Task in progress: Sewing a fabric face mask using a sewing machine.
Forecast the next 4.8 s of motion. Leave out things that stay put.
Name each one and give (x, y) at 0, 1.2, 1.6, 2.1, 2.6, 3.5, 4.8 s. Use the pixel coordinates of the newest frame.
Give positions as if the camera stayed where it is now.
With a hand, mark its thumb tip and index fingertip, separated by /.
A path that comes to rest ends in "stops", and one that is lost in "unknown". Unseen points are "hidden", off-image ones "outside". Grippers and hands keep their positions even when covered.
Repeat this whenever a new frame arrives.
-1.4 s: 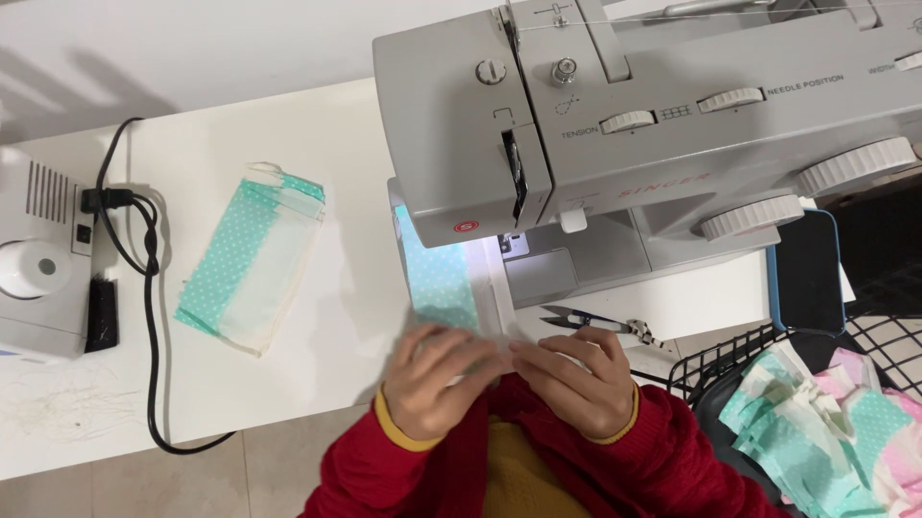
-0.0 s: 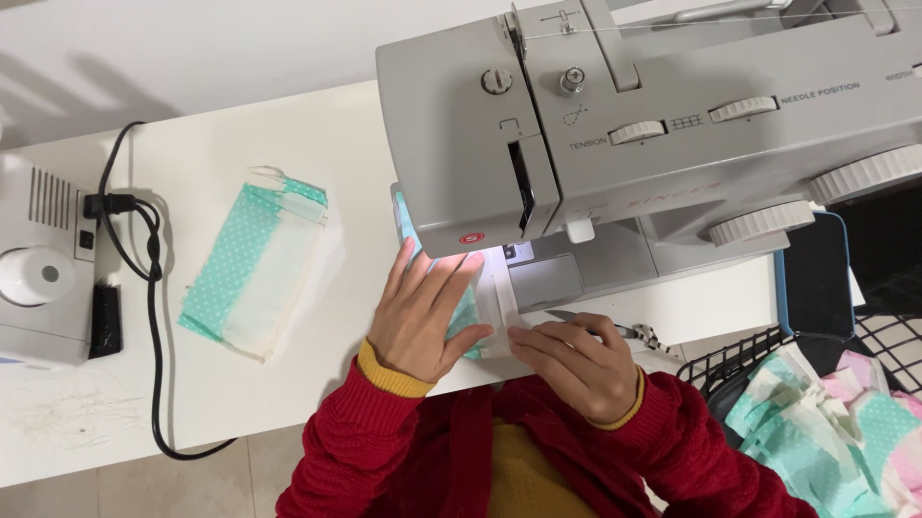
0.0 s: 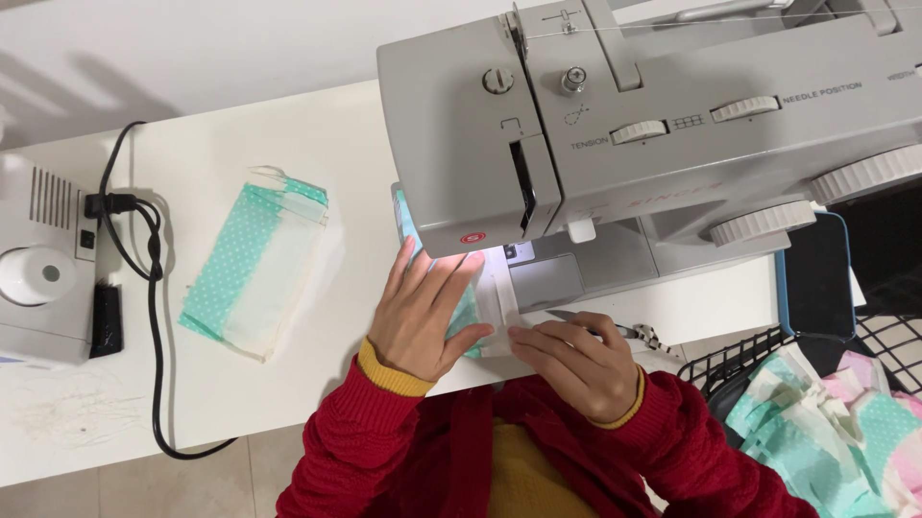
teal polka-dot and white fabric mask piece: (467, 288) (450, 259) (449, 261) (440, 254) (417, 228) (408, 203) (399, 197)
left hand: (496, 325)/(472, 256) (503, 345)/(479, 267) (505, 359)/(484, 285) (498, 344)/(479, 271) (493, 324)/(474, 252) (499, 307)/(468, 254) (492, 294)/(459, 262)
right hand: (536, 359)/(521, 337) (528, 316)/(515, 298) (515, 308)/(507, 283) (511, 297)/(503, 269) (507, 281)/(500, 251) (520, 272)/(524, 253) (589, 248)/(570, 231)

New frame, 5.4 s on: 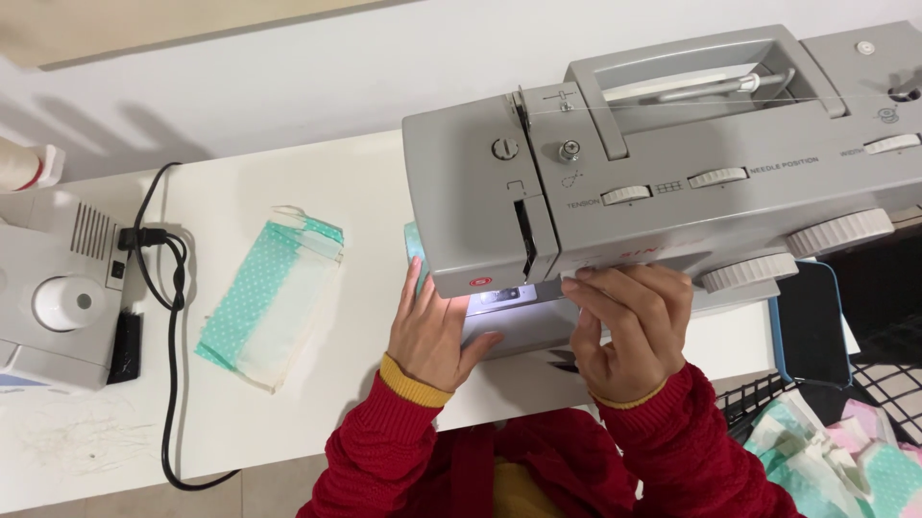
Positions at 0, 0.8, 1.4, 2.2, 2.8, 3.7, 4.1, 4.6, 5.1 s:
teal polka-dot and white fabric mask piece: (415, 245) (422, 248) (442, 306) (453, 329) (398, 388) (391, 429) (419, 456) (481, 403) (479, 415)
black thread snips: (568, 361) (568, 361) (568, 361) (587, 363) (559, 418) (435, 400) (470, 417) (563, 385) (506, 410)
left hand: (498, 335)/(470, 296) (486, 338)/(450, 295) (486, 377)/(471, 317) (435, 288)/(427, 290) (380, 351)/(370, 366) (393, 408)/(382, 413) (420, 433)/(403, 432) (411, 405)/(410, 399) (401, 399)/(404, 391)
right hand: (591, 299)/(575, 284) (587, 270)/(582, 253) (575, 249)/(566, 219) (589, 373)/(585, 352) (557, 422)/(557, 383) (442, 383)/(433, 415) (454, 413)/(450, 405) (555, 372)/(564, 366) (493, 403)/(513, 387)

